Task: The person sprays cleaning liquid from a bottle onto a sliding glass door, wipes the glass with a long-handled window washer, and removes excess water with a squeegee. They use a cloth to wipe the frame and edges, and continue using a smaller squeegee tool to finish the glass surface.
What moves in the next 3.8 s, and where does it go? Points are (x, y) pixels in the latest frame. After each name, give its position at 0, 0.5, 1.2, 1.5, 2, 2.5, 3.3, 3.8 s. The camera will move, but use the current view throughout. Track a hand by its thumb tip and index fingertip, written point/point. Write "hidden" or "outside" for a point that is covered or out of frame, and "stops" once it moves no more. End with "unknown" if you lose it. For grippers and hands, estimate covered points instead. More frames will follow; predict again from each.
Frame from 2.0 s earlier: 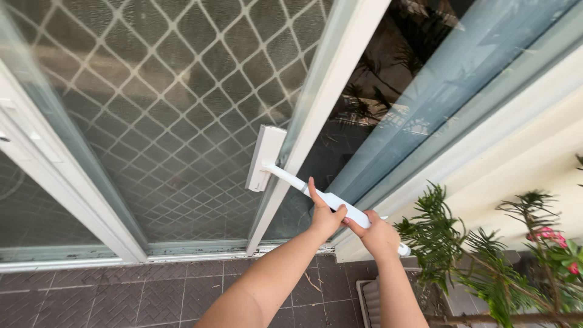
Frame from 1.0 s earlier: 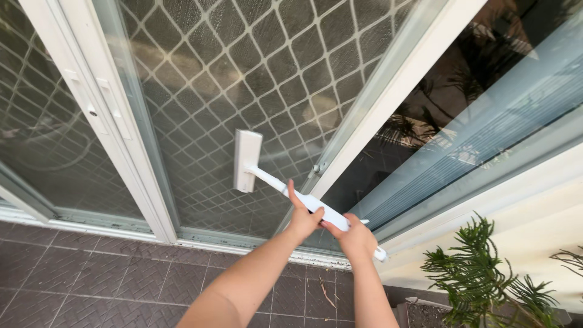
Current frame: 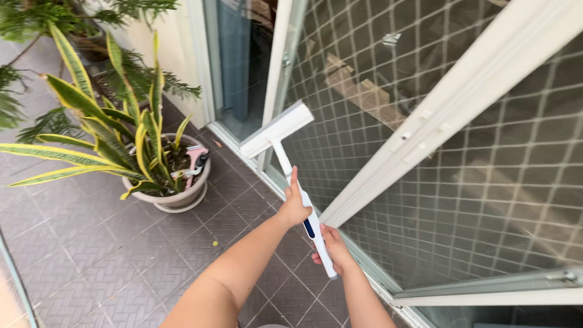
white long-handled window washer: (290, 177) (213, 141) (181, 123) (184, 121) (183, 126) (197, 127) (184, 130) (182, 132)
small pink squeegee: (193, 160) (193, 160) (193, 160) (193, 160) (192, 141) (235, 154) (221, 158) (225, 151)
green and grey cloth: (201, 161) (201, 161) (201, 161) (202, 157) (204, 150) (243, 159) (228, 163) (231, 157)
left hand: (309, 210)/(291, 167) (221, 173)/(204, 138) (186, 146)/(178, 130) (186, 142)/(182, 126) (186, 147)/(180, 132) (198, 149)/(193, 133) (191, 148)/(177, 136) (203, 139)/(195, 133)
right hand: (322, 226)/(318, 227) (236, 182)/(237, 181) (196, 144)/(206, 143) (194, 144)/(200, 142) (201, 139)/(206, 137) (245, 146)/(244, 144) (230, 147)/(228, 148) (234, 141)/(234, 140)

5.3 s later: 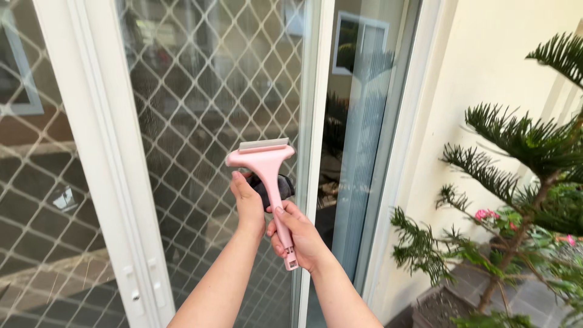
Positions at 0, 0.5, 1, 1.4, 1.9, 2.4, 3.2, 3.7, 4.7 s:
small pink squeegee: (271, 187) outside outside outside outside outside (302, 133) (367, 90) (345, 106)
green and grey cloth: (278, 189) (309, 81) outside outside outside (257, 10) (285, 155) (302, 177) (295, 167)
left hand: (236, 175)/(248, 174) (294, 47)/(274, 34) outside outside outside outside (272, 130)/(265, 134) (283, 139)/(285, 148) (276, 137)/(281, 141)
right hand: (278, 209)/(270, 213) (339, 37)/outside outside outside outside outside (300, 189)/(303, 161) (351, 157)/(342, 134) (338, 164)/(335, 134)

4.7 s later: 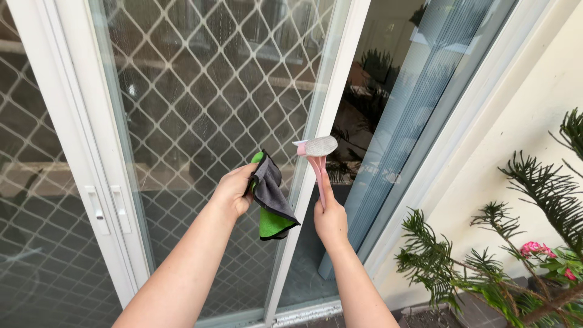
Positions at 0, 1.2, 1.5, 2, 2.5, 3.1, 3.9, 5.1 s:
small pink squeegee: (319, 166) outside outside outside (284, 67) (274, 211) (284, 184) outside
green and grey cloth: (271, 198) outside outside outside (223, 104) (217, 197) (257, 210) outside
left hand: (257, 163)/(264, 166) outside outside outside (198, 77)/(207, 68) (192, 173)/(197, 169) (254, 172)/(257, 177) outside
right hand: (319, 203)/(324, 170) outside outside outside (282, 118)/(285, 70) (268, 245)/(281, 212) (295, 211)/(294, 186) unknown

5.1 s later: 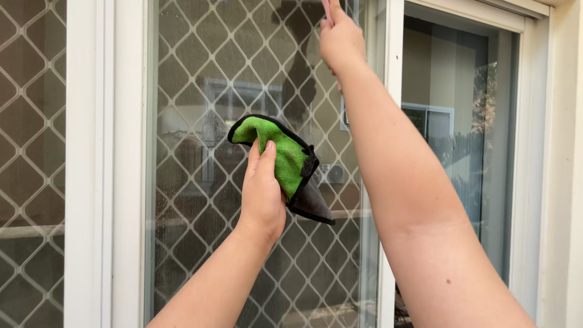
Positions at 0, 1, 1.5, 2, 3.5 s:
small pink squeegee: (327, 11) (359, 85) (323, 191) outside (363, 327)
green and grey cloth: (287, 167) (298, 182) (293, 295) outside outside
left hand: (266, 144)/(275, 128) (277, 163)/(285, 149) (278, 276)/(278, 264) outside outside
right hand: (323, 21)/outside (347, 73)/(344, 59) (324, 228)/(326, 188) outside outside

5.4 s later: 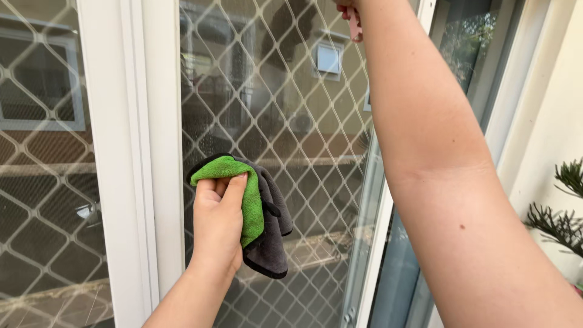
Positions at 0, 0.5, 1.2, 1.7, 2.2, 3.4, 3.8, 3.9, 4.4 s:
small pink squeegee: (355, 26) (295, 164) outside outside outside hidden hidden hidden (337, 103)
green and grey cloth: (253, 208) (256, 312) outside outside outside (293, 167) (275, 176) (278, 182) (281, 241)
left hand: (242, 174)/(242, 167) (243, 281)/(241, 275) outside outside outside (291, 132)/(294, 129) (270, 144)/(274, 140) (268, 148)/(273, 142) (270, 206)/(273, 199)
right hand: (320, 15)/(320, 7) (295, 205)/(298, 164) outside outside outside unknown

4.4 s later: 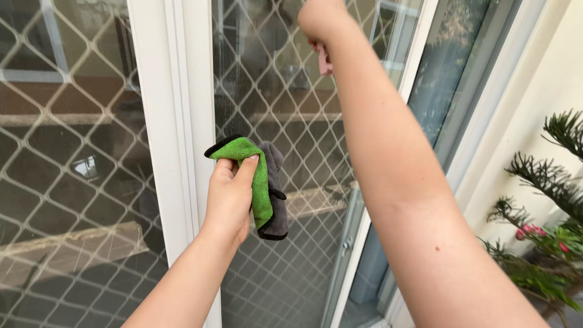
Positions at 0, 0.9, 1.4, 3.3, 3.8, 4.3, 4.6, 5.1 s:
small pink squeegee: (323, 60) outside outside hidden hidden outside (298, 59) (259, 251)
green and grey cloth: (261, 184) outside outside (263, 146) (260, 164) (274, 194) (274, 251) outside
left hand: (252, 156)/(255, 151) outside (259, 305)/(272, 310) (264, 117)/(261, 113) (258, 133)/(255, 128) (271, 163)/(268, 158) (270, 218)/(268, 216) (240, 320)/(239, 316)
right hand: (314, 6)/outside outside outside unknown

